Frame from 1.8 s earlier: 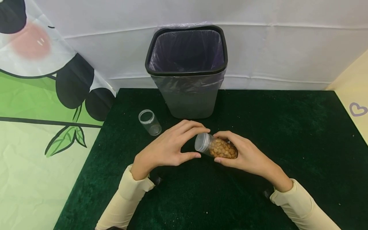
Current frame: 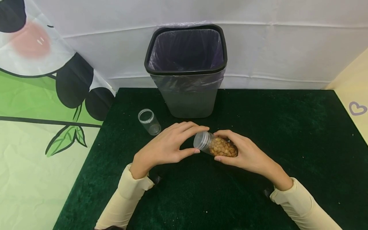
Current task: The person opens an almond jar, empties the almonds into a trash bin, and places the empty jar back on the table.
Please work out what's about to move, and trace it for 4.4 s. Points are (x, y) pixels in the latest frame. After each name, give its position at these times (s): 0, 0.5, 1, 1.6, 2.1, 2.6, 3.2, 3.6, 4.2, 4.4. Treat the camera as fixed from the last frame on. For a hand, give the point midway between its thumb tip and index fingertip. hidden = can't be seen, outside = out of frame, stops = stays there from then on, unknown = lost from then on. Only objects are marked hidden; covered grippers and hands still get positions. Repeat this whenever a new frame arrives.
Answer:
clear plastic almond jar: (219, 146) (219, 146) (219, 144) (219, 142) (219, 142) (219, 142) (224, 130) (239, 109) (242, 66) (240, 58)
round translucent jar lid: (201, 141) (201, 140) (196, 139) (198, 142) (202, 148) stops
left hand: (199, 140) (198, 139) (194, 138) (195, 140) (197, 145) (196, 146) (194, 133) (166, 97) (142, 48) (146, 49)
right hand: (209, 146) (210, 145) (211, 143) (211, 143) (211, 143) (211, 142) (217, 131) (232, 111) (236, 68) (234, 58)

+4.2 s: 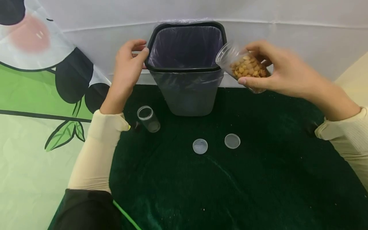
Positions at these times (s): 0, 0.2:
clear plastic almond jar: (243, 66) (241, 57)
right hand: (237, 68) (235, 57)

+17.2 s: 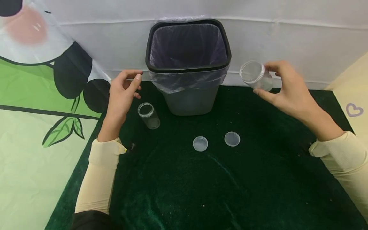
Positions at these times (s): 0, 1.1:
clear plastic almond jar: (257, 77) (254, 118)
left hand: (138, 75) (122, 112)
right hand: (255, 81) (249, 120)

